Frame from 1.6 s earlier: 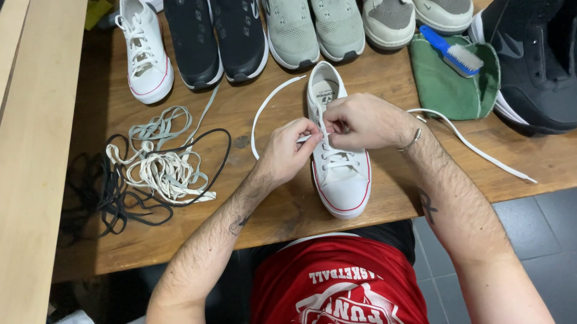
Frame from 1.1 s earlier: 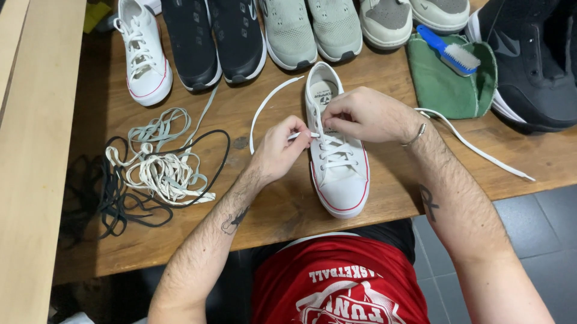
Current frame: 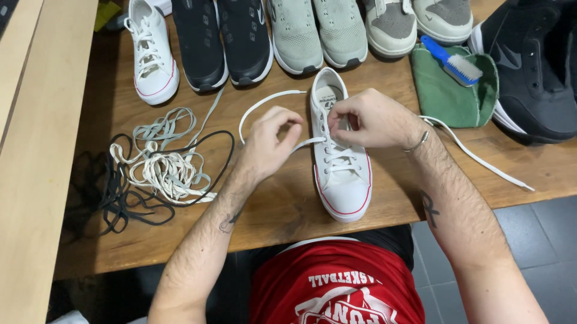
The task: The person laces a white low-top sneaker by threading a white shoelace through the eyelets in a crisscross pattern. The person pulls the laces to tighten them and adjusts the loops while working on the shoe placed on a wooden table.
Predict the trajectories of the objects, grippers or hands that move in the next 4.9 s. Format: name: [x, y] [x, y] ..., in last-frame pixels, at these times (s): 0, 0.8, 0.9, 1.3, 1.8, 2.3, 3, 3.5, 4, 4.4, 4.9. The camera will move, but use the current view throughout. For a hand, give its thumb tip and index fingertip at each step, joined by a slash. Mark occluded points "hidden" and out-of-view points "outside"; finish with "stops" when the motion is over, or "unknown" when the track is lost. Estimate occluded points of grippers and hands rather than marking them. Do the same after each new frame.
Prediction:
white shoelace: [332, 148] [334, 147] [335, 147] [335, 145] [331, 141] [327, 140] [341, 149] [346, 144] [352, 159] [353, 130] [343, 128]
left hand: [296, 129]/[299, 123] [318, 135]/[316, 148] [319, 135]/[316, 147] [308, 128]/[304, 144] [232, 92]/[231, 106] [171, 82]/[168, 83] [339, 113]/[338, 120] [337, 123]/[347, 132] [384, 112]/[391, 112] [361, 102]/[358, 116] [330, 89]/[326, 104]
right hand: [333, 136]/[334, 128] [335, 122]/[336, 117] [338, 117]/[340, 116] [336, 104]/[346, 115] [335, 98]/[342, 108] [350, 90]/[357, 97] [356, 139]/[363, 142] [382, 119]/[404, 126] [406, 105]/[408, 113] [432, 79]/[434, 96] outside/[566, 56]

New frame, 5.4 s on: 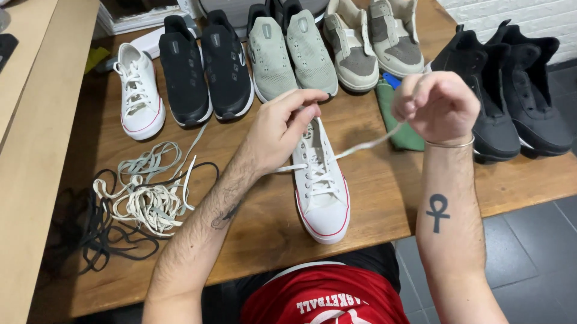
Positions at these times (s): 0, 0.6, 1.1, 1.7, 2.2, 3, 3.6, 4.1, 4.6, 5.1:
white shoelace: [321, 167] [323, 163] [323, 163] [313, 168] [307, 174] [307, 171] [309, 175] [312, 170] [309, 157] [313, 154]
left hand: [313, 108]/[326, 98] [331, 140]/[324, 136] [321, 130]/[313, 137] [279, 143]/[281, 140] [290, 154]/[287, 147] [292, 154]/[286, 148] [300, 159]/[297, 136] [311, 165]/[297, 150] [299, 163]/[291, 157] [299, 159]/[292, 158]
right hand: [437, 88]/[417, 107] [331, 138]/[329, 148] [333, 138]/[327, 144] [311, 144]/[301, 138] [308, 154]/[308, 146] [304, 161]/[304, 152] [302, 158]/[301, 155] [315, 139]/[316, 140] [402, 58]/[401, 62] [472, 56]/[470, 57]

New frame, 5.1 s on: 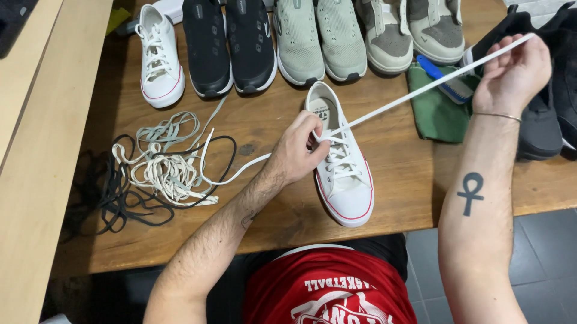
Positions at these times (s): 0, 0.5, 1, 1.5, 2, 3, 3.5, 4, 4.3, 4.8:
white low-top sneaker with red stripe: [341, 162] [341, 161] [338, 160] [337, 164] [333, 171] stops
white shoelace: [337, 137] [334, 142] [330, 147] [325, 148] [326, 151] [326, 150] [325, 150] [325, 153] [326, 152] [313, 152]
left hand: [325, 141]/[317, 138] [315, 141]/[327, 130] [319, 129]/[320, 129] [317, 130]/[311, 143] [320, 130]/[307, 145] [320, 132]/[318, 137] [319, 131]/[313, 142] [314, 145]/[299, 154] [316, 157]/[305, 162] [302, 136]/[302, 152]
right hand: [528, 41]/[525, 42] [374, 79]/[375, 80] [338, 132]/[353, 144] [332, 122]/[345, 137] [331, 119]/[340, 133] [338, 124]/[351, 133] [362, 78]/[371, 91] [360, 73]/[357, 63] [345, 97]/[339, 95] [307, 154]/[313, 143]

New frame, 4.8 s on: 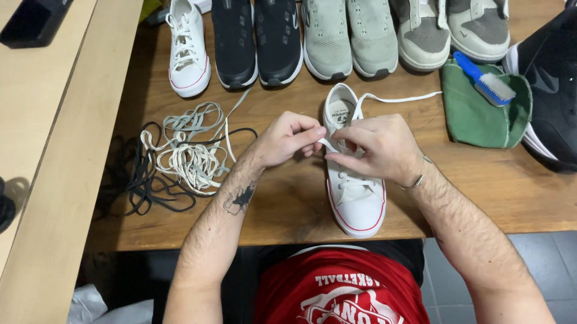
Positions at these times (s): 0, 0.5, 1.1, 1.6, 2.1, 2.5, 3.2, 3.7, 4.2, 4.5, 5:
white shoelace: [334, 150] [340, 159] [359, 149] [357, 137] [362, 140] [360, 141] [380, 145] [375, 147] [366, 150] [390, 143] [376, 147]
left hand: [324, 134]/[324, 150] [322, 135]/[334, 118] [342, 146]/[347, 144] [336, 150]/[341, 149] [335, 160]/[340, 159] [336, 160]/[337, 161] [456, 80]/[448, 73] [445, 74]/[450, 78] [414, 300]/[427, 301] [423, 117]/[433, 109] [429, 96]/[425, 117]
right hand: [329, 152]/[336, 141] [342, 129]/[337, 129] [431, 59]/[410, 64] [534, 24]/[498, 32] [565, 26]/[548, 18] [576, 19]/[551, 16] [477, 54]/[455, 52] [471, 60]/[449, 57] [466, 52]/[447, 49] [474, 50]/[470, 43] [477, 44]/[479, 36]

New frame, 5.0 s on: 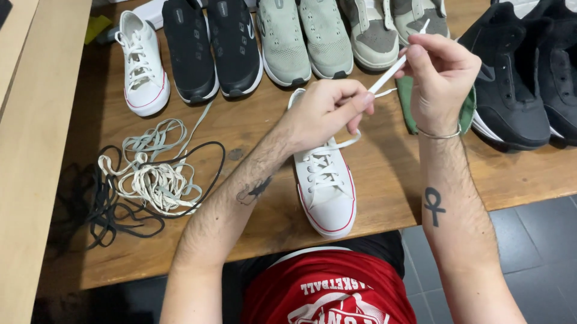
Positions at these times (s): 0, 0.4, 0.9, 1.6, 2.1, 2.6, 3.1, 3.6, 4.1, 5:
white shoelace: [332, 148] [321, 167] [321, 171] [322, 171] [323, 169] [324, 167] [325, 165] [324, 159] [311, 141] [315, 153]
left hand: [370, 96]/[371, 116] [361, 113]/[367, 139] [318, 126]/[317, 131] [319, 146]/[321, 146] [326, 147]/[326, 149] [326, 143]/[310, 147] [319, 132]/[308, 134] [303, 126]/[294, 127] [123, 103]/[130, 107] [309, 138]/[307, 137]
right hand: [409, 45]/[410, 38] [368, 66]/[365, 63] [338, 133]/[340, 128] [342, 145]/[347, 141] [334, 148]/[337, 142] [332, 149]/[327, 134] [324, 149]/[320, 120] [320, 155]/[329, 141] [325, 141]/[332, 140] [319, 134]/[323, 137]

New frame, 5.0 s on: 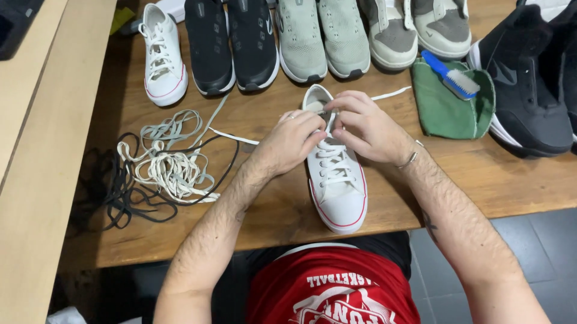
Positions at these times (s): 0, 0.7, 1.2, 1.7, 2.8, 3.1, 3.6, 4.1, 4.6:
left hand: [325, 133]/[322, 131] [314, 126]/[314, 132] [314, 127]/[313, 133] [311, 128]/[308, 136] [316, 131]/[312, 141] [291, 116]/[285, 131] [305, 126]/[303, 132] [296, 120]/[295, 126] [306, 125]/[305, 126]
right hand: [335, 129]/[338, 132] [332, 132]/[349, 139] [336, 126]/[351, 140] [338, 125]/[351, 139] [321, 142]/[323, 144] [335, 130]/[339, 134] [339, 124]/[338, 123] [349, 129]/[343, 94] [346, 128]/[352, 132]

